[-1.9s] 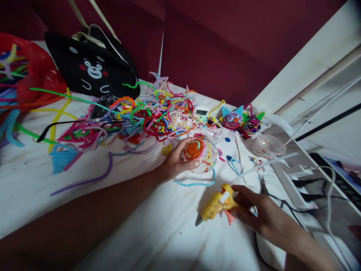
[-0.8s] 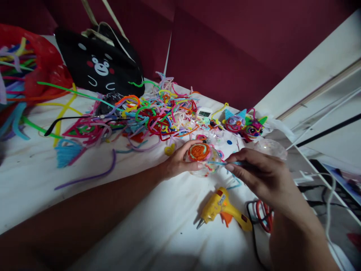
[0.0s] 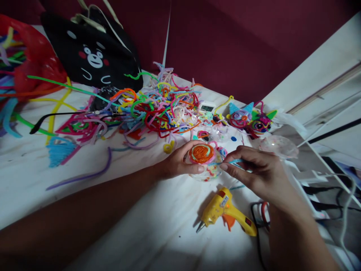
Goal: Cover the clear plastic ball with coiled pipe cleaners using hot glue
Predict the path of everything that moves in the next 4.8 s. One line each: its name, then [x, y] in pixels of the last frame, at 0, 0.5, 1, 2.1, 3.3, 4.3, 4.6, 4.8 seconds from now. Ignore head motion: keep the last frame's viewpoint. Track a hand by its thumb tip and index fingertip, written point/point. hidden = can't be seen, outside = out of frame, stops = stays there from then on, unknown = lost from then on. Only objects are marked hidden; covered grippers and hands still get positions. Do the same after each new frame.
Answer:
clear plastic ball with orange coil: [204, 161] [204, 162] [202, 162] [200, 163] [216, 176] [230, 190] [226, 187] [225, 185]
light blue pipe cleaner: [225, 163] [227, 164] [223, 165] [220, 164] [243, 174] hidden hidden hidden
left hand: [205, 171]/[206, 146] [206, 173]/[206, 148] [205, 171]/[204, 148] [204, 178]/[203, 149] [218, 194]/[217, 155] [231, 208]/[223, 166] [224, 201]/[217, 166] [223, 201]/[214, 166]
right hand: [224, 166]/[224, 167] [221, 166]/[222, 169] [216, 167]/[220, 170] [212, 169]/[217, 163] [235, 196]/[235, 165] [257, 214]/[250, 180] [254, 212]/[247, 178] [252, 207]/[245, 178]

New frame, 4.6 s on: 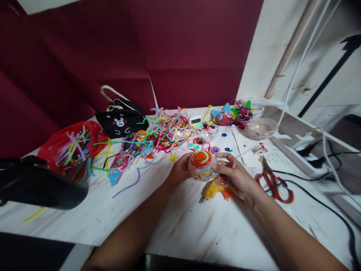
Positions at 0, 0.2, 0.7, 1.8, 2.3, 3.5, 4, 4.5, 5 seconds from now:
left hand: [201, 172]/[199, 155] [201, 172]/[197, 156] [200, 173]/[197, 155] [197, 169]/[192, 149] [192, 165]/[188, 148] [191, 166]/[188, 149] [190, 161]/[196, 153] [198, 168]/[189, 152] [194, 167]/[186, 152]

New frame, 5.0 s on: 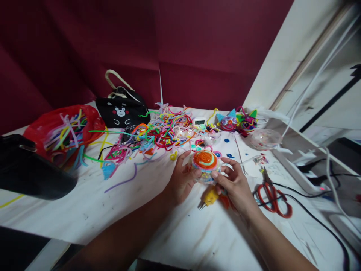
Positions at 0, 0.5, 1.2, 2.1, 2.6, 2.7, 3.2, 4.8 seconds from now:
clear plastic ball with orange coil: [204, 166] [201, 165] [185, 149] [173, 143] [180, 148] [181, 149] [187, 154] [192, 158]
yellow hot glue gun: [212, 196] [212, 196] [212, 196] [219, 193] [239, 176] [245, 166] [231, 163] [229, 179]
light blue pipe cleaner: hidden hidden [198, 169] [192, 163] [198, 165] [198, 166] [202, 170] [206, 177]
left hand: [201, 171]/[191, 153] [203, 171]/[186, 151] [184, 153]/[169, 136] [171, 147]/[158, 131] [179, 152]/[166, 137] [180, 153]/[168, 138] [185, 158]/[176, 142] [191, 161]/[181, 145]
right hand: [213, 174]/[223, 160] [210, 174]/[219, 162] [206, 195]/[203, 185] [228, 196]/[226, 187] [253, 191]/[253, 174] [250, 183]/[250, 165] [221, 171]/[228, 165] [222, 187]/[232, 178]

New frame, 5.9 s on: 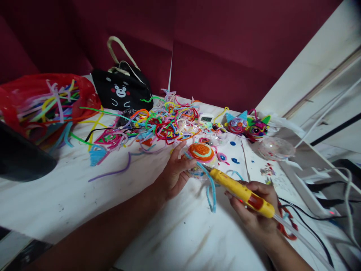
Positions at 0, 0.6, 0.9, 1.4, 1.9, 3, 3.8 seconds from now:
yellow hot glue gun: [241, 193] [246, 191] [250, 190] [250, 192] [251, 195] [246, 198] [245, 201]
right hand: [230, 198]/[244, 189] [233, 196]/[249, 187] [238, 195]/[253, 186] [235, 199]/[250, 190] [235, 199]/[252, 190] [233, 203]/[248, 194] [235, 205]/[250, 196]

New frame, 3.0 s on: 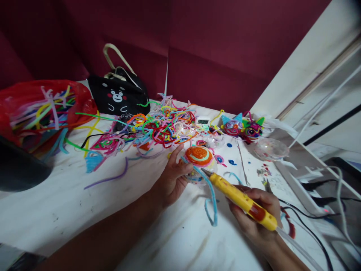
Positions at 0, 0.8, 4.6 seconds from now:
yellow hot glue gun: [243, 200] [242, 203] [250, 196]
right hand: [230, 205]/[245, 196] [233, 207]/[247, 198] [236, 200]/[251, 194]

